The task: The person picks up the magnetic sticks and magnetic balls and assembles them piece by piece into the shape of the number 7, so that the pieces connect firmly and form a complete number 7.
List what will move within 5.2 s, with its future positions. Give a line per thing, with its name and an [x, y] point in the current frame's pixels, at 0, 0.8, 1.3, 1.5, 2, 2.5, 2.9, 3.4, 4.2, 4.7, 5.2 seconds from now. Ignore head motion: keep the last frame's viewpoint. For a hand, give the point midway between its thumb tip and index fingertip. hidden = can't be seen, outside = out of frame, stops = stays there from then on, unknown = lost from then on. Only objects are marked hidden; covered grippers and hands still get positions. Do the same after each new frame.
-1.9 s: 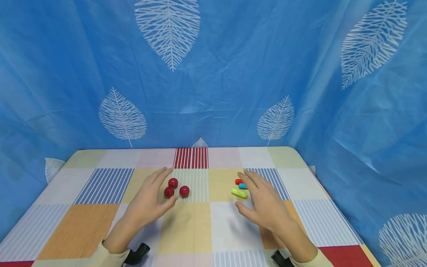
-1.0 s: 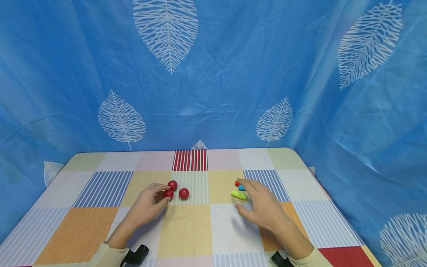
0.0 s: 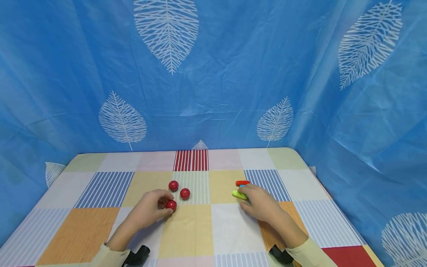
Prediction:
red magnetic ball: [171, 205] [180, 217] [183, 222] stops
yellow-green magnetic stick: [240, 195] [240, 198] [239, 201] [239, 202] [234, 207] [228, 211] [224, 212] [216, 216] [208, 219] [202, 220] [198, 222]
left hand: [174, 208] [182, 221] [185, 225] stops
right hand: [241, 200] [243, 202] [244, 204] [243, 205] [238, 209] [232, 214] [227, 216] [221, 219] [212, 222] [206, 223] [202, 224]

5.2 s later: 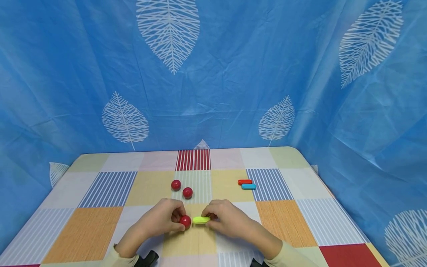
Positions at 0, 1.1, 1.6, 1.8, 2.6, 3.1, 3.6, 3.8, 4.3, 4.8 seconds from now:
red magnetic ball: [187, 193] [187, 193] [187, 193] [187, 193] [187, 193] [187, 192] [190, 193] [193, 194] [202, 198] [208, 204]
right hand: [205, 223] [207, 213] [206, 199] [201, 195] [192, 193] [188, 194] [191, 195] [194, 196] [202, 200] [209, 206]

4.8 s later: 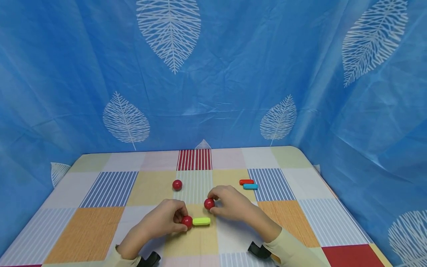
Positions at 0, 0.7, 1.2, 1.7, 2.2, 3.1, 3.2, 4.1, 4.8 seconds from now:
red magnetic ball: [209, 204] [220, 211] [220, 217] [220, 219] [217, 220] stops
right hand: [210, 207] [220, 213] [222, 220] [221, 221] [218, 224] [236, 197] [240, 193] [252, 188] [251, 194]

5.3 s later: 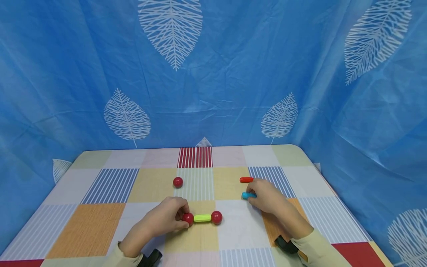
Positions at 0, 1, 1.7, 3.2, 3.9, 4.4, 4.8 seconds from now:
blue magnetic stick: [249, 195] [243, 213] [236, 224] [218, 236] [215, 234] stops
right hand: [248, 199] [243, 216] [236, 227] [222, 241] [218, 238] [226, 230] [234, 212]

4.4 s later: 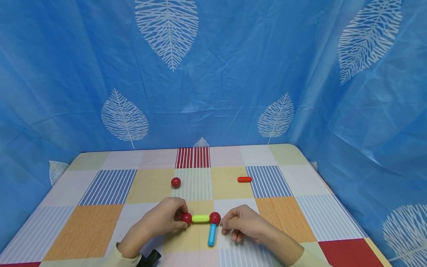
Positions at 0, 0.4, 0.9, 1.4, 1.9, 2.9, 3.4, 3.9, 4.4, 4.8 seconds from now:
orange-red magnetic stick: [244, 179] [244, 179] [244, 179] [244, 179] [244, 180] [241, 185] [236, 189] [230, 194] [224, 201] [218, 208]
right hand: [224, 228] [232, 211] [244, 190] [248, 181] [248, 182] [245, 186] [240, 192] [234, 197] [227, 203] [222, 210]

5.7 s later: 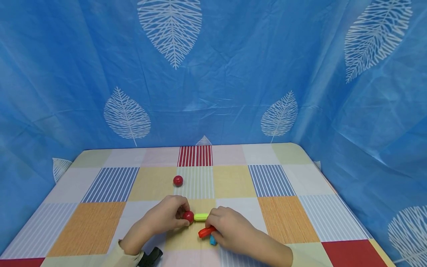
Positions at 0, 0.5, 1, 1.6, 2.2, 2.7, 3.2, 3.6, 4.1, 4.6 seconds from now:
red magnetic ball: [188, 217] [188, 217] [188, 217] [188, 217] [188, 217] [188, 216] [188, 215] [189, 211] stops
red magnetic ball: [217, 216] [217, 216] [217, 216] [217, 216] [217, 216] [217, 216] [217, 212] [216, 210] [217, 208] [217, 206]
yellow-green magnetic stick: [202, 217] [202, 217] [202, 217] [202, 217] [202, 217] [202, 217] [203, 215] [202, 213] [202, 210] [203, 208]
blue magnetic stick: [213, 240] [213, 240] [213, 240] [213, 240] [214, 238] [214, 238] [214, 236] [212, 234] [210, 230] [213, 229]
orange-red magnetic stick: [207, 231] [201, 240] [198, 247] [199, 247] [199, 247] [199, 247] [202, 245] [203, 243] [205, 242] [210, 242]
right hand: [211, 233] [206, 242] [204, 249] [213, 232] [213, 241] [212, 243] [212, 240] [211, 237] [211, 234] [213, 232]

